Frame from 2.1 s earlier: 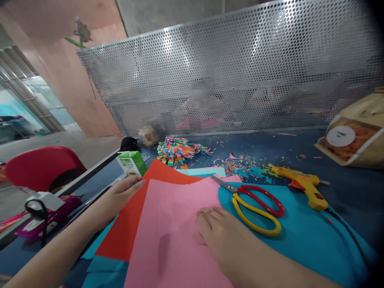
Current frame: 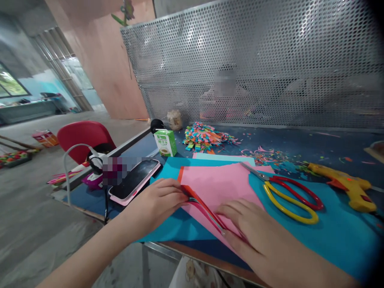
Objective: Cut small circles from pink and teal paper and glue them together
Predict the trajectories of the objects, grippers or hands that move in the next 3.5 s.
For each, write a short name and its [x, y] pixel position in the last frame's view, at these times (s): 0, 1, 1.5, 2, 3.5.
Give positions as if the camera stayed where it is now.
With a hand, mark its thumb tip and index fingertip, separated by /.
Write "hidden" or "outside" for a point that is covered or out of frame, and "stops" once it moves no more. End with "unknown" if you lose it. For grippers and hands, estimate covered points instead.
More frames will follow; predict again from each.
pink paper sheet: [219, 192] [226, 204] [220, 205] [215, 209] [239, 223]
orange paper sheet: [192, 194] [180, 183] [176, 203] [174, 208] [174, 208]
large teal paper sheet: [168, 224] [168, 224] [168, 224] [168, 224] [217, 172]
left hand: [185, 201]/[189, 204] [189, 260]/[200, 241] [183, 251]/[182, 225] [156, 214]/[169, 204] [175, 198]/[187, 193]
right hand: [228, 227]/[214, 222] [239, 230]/[217, 219] [223, 231]/[217, 211] [213, 260]/[208, 217] [275, 192]/[263, 193]

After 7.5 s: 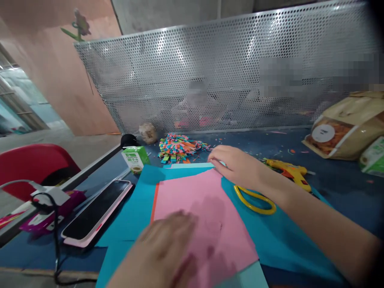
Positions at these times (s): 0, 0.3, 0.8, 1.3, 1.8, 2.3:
teal paper sheet with cut edge: [288, 236] [288, 236] [288, 236] [285, 227] [274, 213] [249, 214]
red and yellow scissors: [253, 198] [246, 189] [247, 189] [270, 186] [277, 176] [251, 172]
left hand: [201, 265]/[212, 230] [218, 258]/[215, 214] [235, 202]/[234, 200] [246, 227]/[260, 213] [230, 197]/[236, 193] [228, 243]/[224, 205]
right hand: [213, 162]/[209, 166] [240, 189]/[237, 181] [244, 190]/[244, 180] [264, 183]/[264, 176] [273, 176]/[272, 172] [245, 169]/[246, 158]

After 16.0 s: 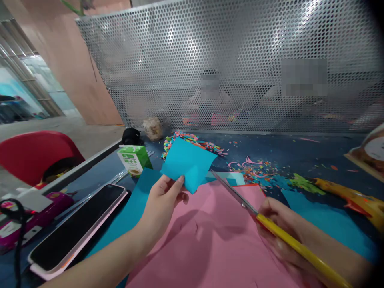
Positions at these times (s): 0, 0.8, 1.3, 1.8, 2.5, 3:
red and yellow scissors: [270, 226] [273, 237] [272, 237] [272, 237] [270, 240] [269, 233]
teal paper strip: [187, 164] [198, 181] [201, 181] [203, 184] [211, 194] [212, 187]
left hand: [188, 177]/[181, 188] [198, 187]/[189, 202] [198, 189]/[191, 204] [203, 192]/[194, 205] [210, 201]/[209, 220] [219, 207]/[205, 212]
right hand: [260, 233]/[264, 229] [280, 252]/[262, 238] [272, 251]/[264, 241] [269, 253]/[267, 245] [262, 264]/[265, 245] [258, 254]/[264, 235]

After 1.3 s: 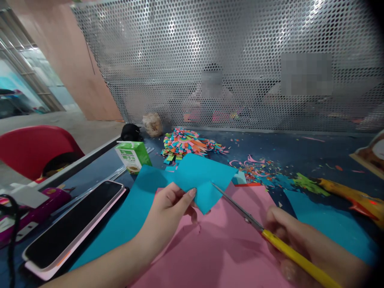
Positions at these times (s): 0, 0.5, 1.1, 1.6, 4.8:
teal paper strip: [201, 180] [203, 183] [212, 193] [212, 187] [239, 217]
left hand: [198, 188]/[190, 203] [203, 191]/[193, 204] [211, 201]/[209, 220] [221, 208]/[204, 213] [209, 197]/[196, 210]
right hand: [275, 255]/[265, 243] [273, 258]/[268, 247] [264, 268]/[266, 247] [259, 257]/[265, 237] unknown

